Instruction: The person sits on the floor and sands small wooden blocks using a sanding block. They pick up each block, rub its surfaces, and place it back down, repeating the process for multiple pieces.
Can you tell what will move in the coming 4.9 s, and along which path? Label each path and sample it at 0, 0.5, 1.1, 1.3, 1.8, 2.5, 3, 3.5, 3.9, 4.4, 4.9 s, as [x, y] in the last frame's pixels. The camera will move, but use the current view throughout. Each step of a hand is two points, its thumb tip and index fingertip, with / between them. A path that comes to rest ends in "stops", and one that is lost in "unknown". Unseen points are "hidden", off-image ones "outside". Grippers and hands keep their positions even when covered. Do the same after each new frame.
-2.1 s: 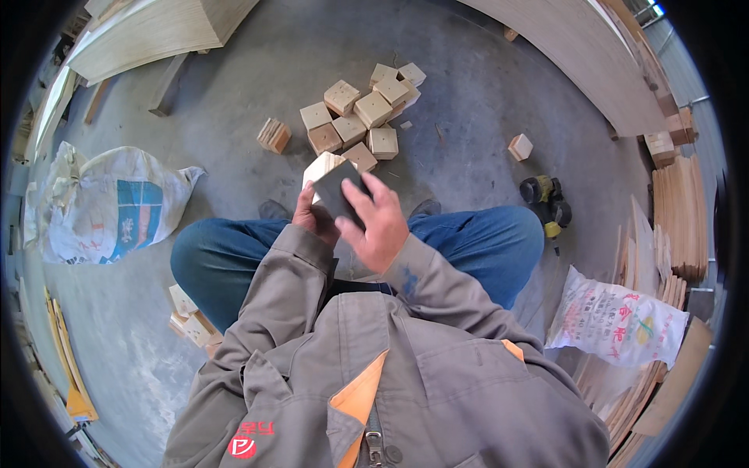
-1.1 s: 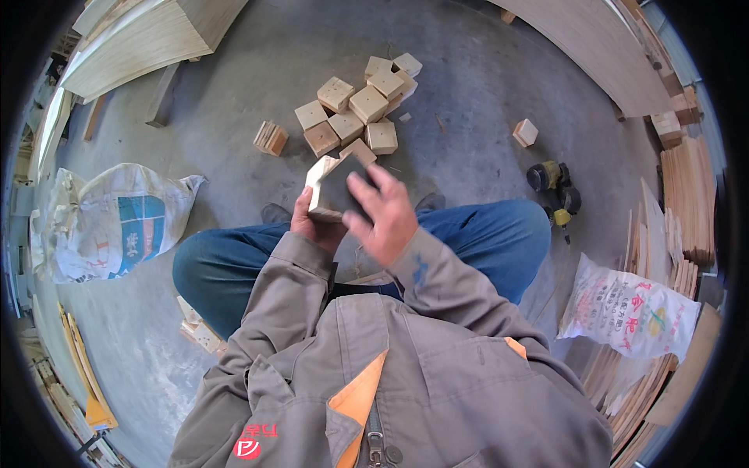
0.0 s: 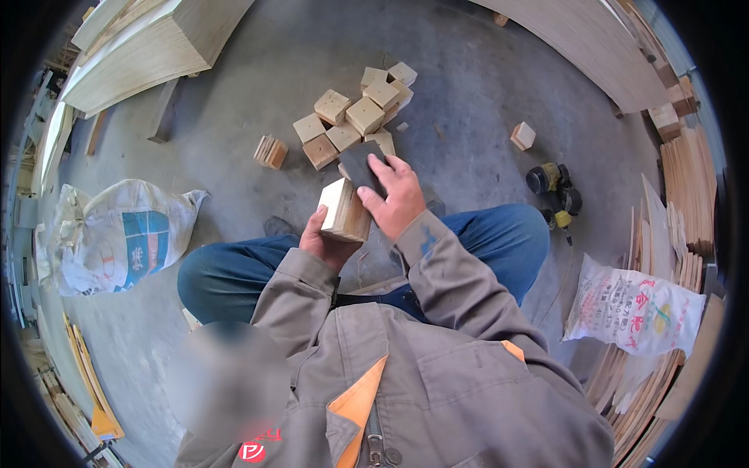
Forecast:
pale layered wooden block: [344, 211] [343, 211] [340, 210] [339, 208] [328, 203] [326, 197] [324, 196] [321, 193] stops
dark gray sanding block: [365, 170] [367, 165] [390, 187] [383, 192] [374, 200] [383, 198] [360, 212] [373, 218] stops
left hand: [320, 205]/[342, 195] [317, 201]/[344, 190] [319, 204]/[337, 192] [318, 204]/[332, 192] [303, 201]/[320, 190] [304, 201]/[316, 197] [306, 199]/[320, 194] [326, 199]/[294, 192] [329, 199]/[288, 194] [329, 199]/[286, 191] [285, 200]/[300, 185]
right hand: [361, 195]/[371, 158] [368, 186]/[379, 155] [392, 193]/[402, 168] [385, 202]/[391, 176] [372, 212]/[381, 180] [381, 206]/[391, 178] [360, 230]/[368, 193] [374, 222]/[376, 196] stops

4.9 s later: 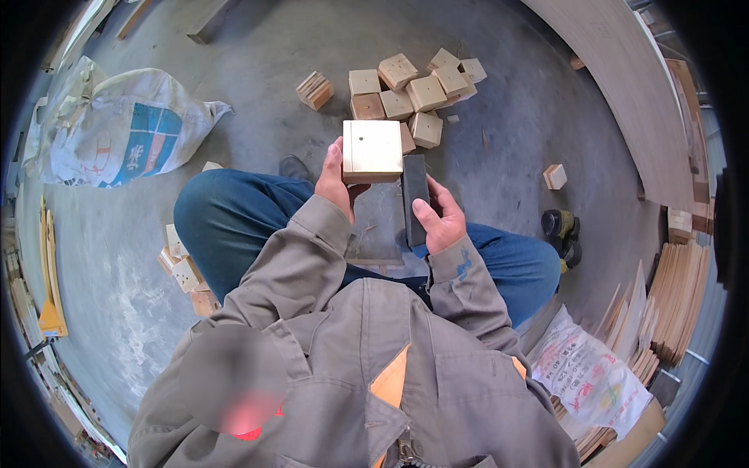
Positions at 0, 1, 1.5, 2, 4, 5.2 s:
dark gray sanding block: [415, 199] [423, 196] [422, 197] [421, 197] hidden [421, 168]
left hand: [331, 147]/[348, 137] [333, 144]/[348, 134] [338, 144]/[345, 134] [386, 173]/[343, 128] [325, 143]/[343, 129] [378, 172]/[363, 135]

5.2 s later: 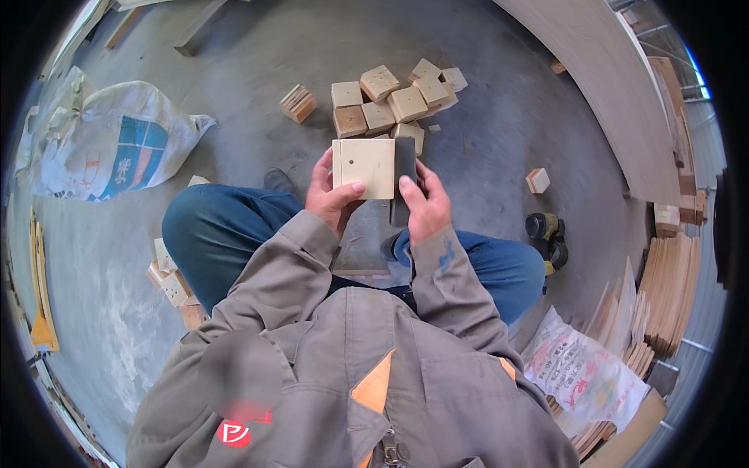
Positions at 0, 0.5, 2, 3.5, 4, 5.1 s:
pale layered wooden block: [363, 168] [356, 166] [356, 168] [375, 176] [379, 179] [391, 181]
dark gray sanding block: [403, 179] [397, 192] [401, 169] [427, 173] [415, 185] [415, 201]
left hand: [360, 184]/[345, 148] [351, 181]/[346, 150] [326, 163]/[355, 161] [346, 168]/[364, 167] [342, 166]/[364, 167] [373, 184]/[362, 167]
right hand: [404, 179]/[410, 159] [396, 192]/[408, 168] [394, 188]/[415, 153] [422, 174]/[437, 156] [417, 183]/[422, 166] [428, 187]/[420, 178]

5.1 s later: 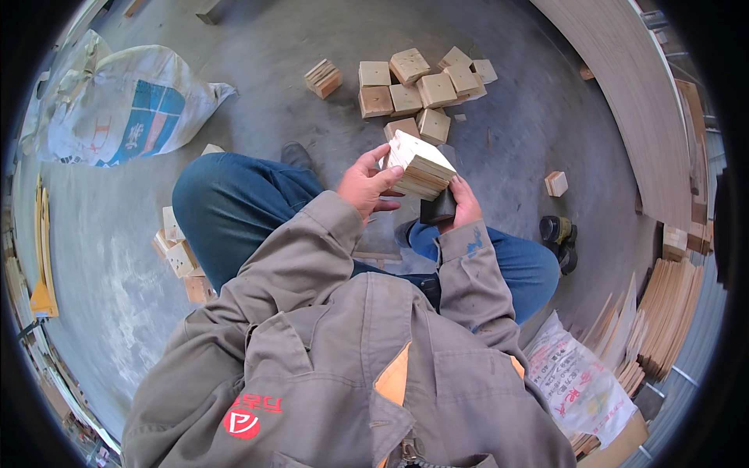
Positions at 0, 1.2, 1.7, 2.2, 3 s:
pale layered wooden block: [418, 166] [416, 167] [427, 164] [414, 164] [382, 161]
dark gray sanding block: [439, 190] [438, 188] [445, 193] [447, 177] [426, 181]
left hand: [400, 167]/[389, 148] [392, 169]/[385, 150] [409, 180]/[391, 143] [383, 154]/[388, 142] [364, 144]/[380, 148]
right hand: [453, 176]/[445, 166] [449, 176]/[444, 166] [463, 178]/[455, 163] [453, 178]/[454, 159] [421, 192]/[440, 162]

